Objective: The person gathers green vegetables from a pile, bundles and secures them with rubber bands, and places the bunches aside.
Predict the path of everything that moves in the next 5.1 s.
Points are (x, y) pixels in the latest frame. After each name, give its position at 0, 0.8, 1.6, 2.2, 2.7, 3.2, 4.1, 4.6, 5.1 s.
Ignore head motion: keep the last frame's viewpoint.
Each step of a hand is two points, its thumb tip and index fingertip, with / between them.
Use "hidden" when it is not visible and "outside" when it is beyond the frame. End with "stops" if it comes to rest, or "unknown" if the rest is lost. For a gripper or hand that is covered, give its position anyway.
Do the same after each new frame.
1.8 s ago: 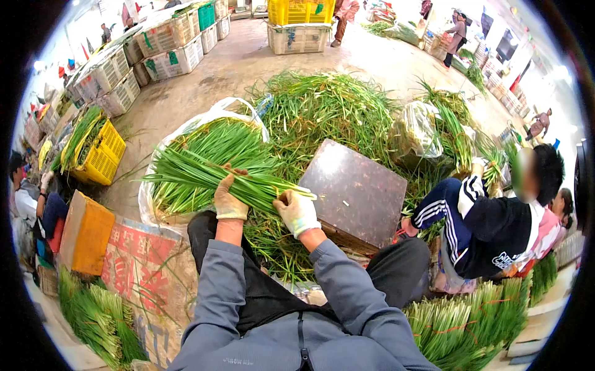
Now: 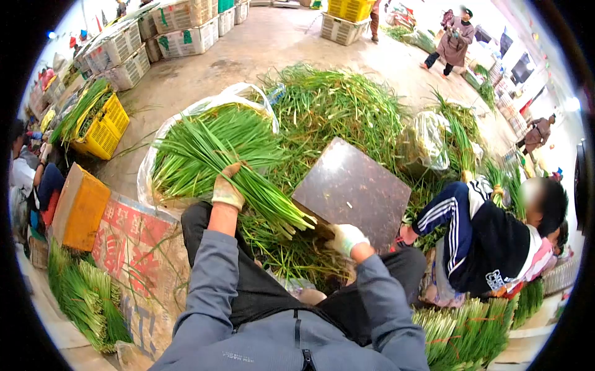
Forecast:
bunch of long green vegetables: (237, 176) (223, 178) (217, 176) (231, 184) (218, 188) (236, 185) (364, 215) (376, 219) (387, 220)
left hand: (236, 162)/(240, 159) (199, 159)/(204, 162) (191, 162)/(199, 157) (205, 165)/(213, 161) (192, 172)/(200, 168) (222, 169)/(230, 165) (346, 246)/(346, 249) (354, 226)/(351, 204) (353, 205)/(356, 202)
right hand: (331, 238)/(328, 224) (322, 232)/(324, 222) (332, 238)/(336, 232) (302, 225)/(293, 216) (314, 229)/(306, 232) (282, 243)/(300, 193) (362, 236)/(363, 239) (354, 242)/(359, 239) (373, 250)/(369, 249)

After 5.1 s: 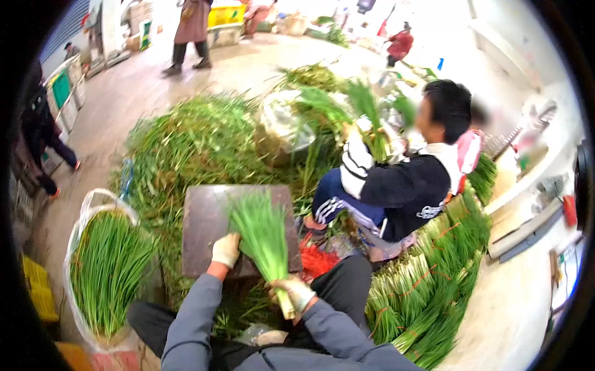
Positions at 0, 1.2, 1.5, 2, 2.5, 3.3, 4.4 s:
bunch of long green vegetables: (267, 246) (283, 248) (284, 244) (286, 244) (277, 237) (224, 248) (230, 251)
left hand: (236, 243)/(237, 239) (190, 218)/(185, 211) (229, 246)/(224, 227) (183, 232)/(176, 222) (231, 255)/(216, 238) (218, 285)/(239, 274) (225, 288)/(236, 282)
right hand: (272, 282)/(270, 281) (304, 275)/(286, 277) (303, 270)/(285, 272) (309, 275)/(289, 274) (281, 269)/(277, 270) (235, 285)/(242, 266) (241, 278)/(242, 275)

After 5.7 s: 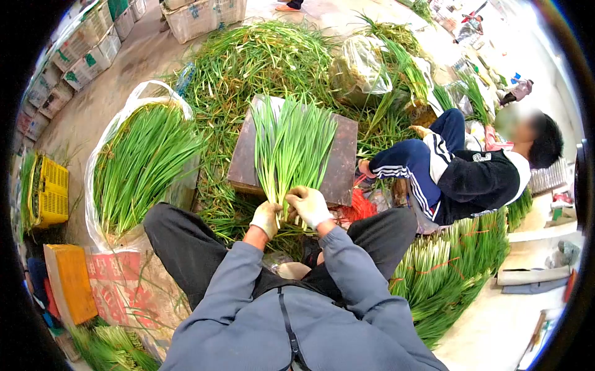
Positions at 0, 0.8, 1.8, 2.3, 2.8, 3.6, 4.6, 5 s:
bunch of long green vegetables: (289, 160) (288, 159) (273, 158) (282, 161) (284, 160) (289, 160) (287, 152) (279, 155)
left hand: (279, 206)/(283, 200) (278, 194)/(283, 196) (263, 190)/(261, 186) (271, 200)/(270, 194) (284, 205)/(284, 197) (280, 201)/(281, 193) (281, 198)/(281, 194) (297, 209)/(278, 196)
right hand: (288, 195)/(288, 198) (283, 210)/(282, 206) (299, 225)/(295, 222) (293, 206)/(300, 205) (292, 204)/(294, 201) (310, 203)/(314, 201) (293, 191)/(298, 189) (272, 194)/(283, 189)

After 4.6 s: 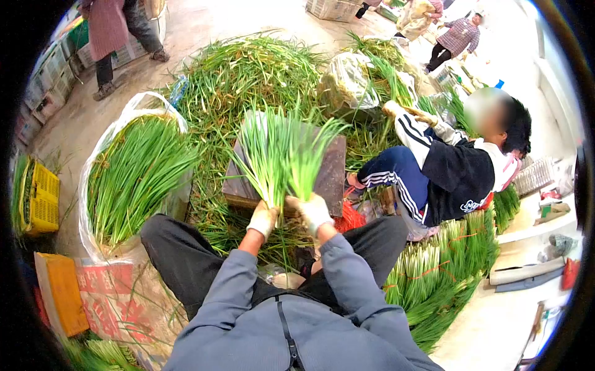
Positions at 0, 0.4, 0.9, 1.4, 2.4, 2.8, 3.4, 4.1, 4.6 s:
bunch of long green vegetables: (284, 162) (275, 165) (289, 167) (290, 182) (284, 171) (241, 109) (240, 134) (208, 171) (192, 184)
left hand: (278, 207)/(277, 203) (294, 217)/(274, 206) (275, 225)/(259, 218) (241, 170)/(244, 172) (296, 200)/(292, 200) (275, 154)/(269, 144) (271, 161)/(274, 151) (229, 180)/(221, 154) (190, 179)/(189, 158)
right hand: (290, 199)/(294, 198) (269, 203)/(279, 198) (285, 206)/(291, 202) (297, 225)/(300, 217) (282, 227)/(288, 212) (286, 210)/(306, 164) (266, 178)/(285, 132) (289, 217)/(287, 217) (400, 190)/(400, 192)

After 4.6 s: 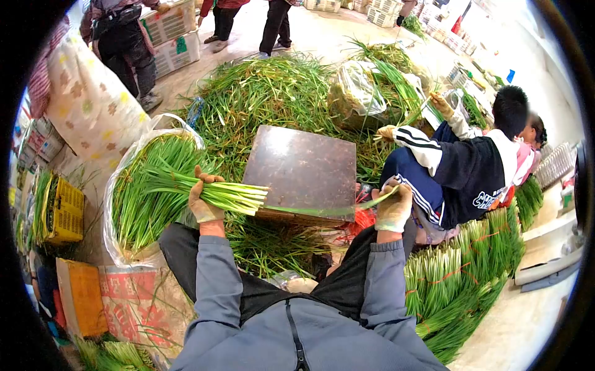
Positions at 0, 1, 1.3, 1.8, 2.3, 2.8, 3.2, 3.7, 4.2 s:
bunch of long green vegetables: (203, 189) (298, 174) (277, 181) (277, 180) (284, 183) (278, 184) (269, 182) (267, 175) (226, 176)
red plastic tie string: hidden hidden hidden hidden hidden hidden hidden (451, 247) (326, 155)
left hand: (201, 184)/(200, 167) (294, 206)/(291, 208) (286, 203)/(285, 204) (276, 199)/(273, 195) (281, 209)/(277, 205) (277, 209)/(273, 206) (273, 210)/(268, 204) (273, 199)/(270, 191) (245, 199)/(241, 189)
right hand: (401, 187)/(402, 189) (293, 213)/(296, 206) (286, 251)/(287, 236) (389, 243)/(386, 245) (380, 229)/(368, 234) (385, 223)/(387, 222) (391, 218)/(391, 218) (459, 248)/(457, 247) (326, 153)/(323, 153)

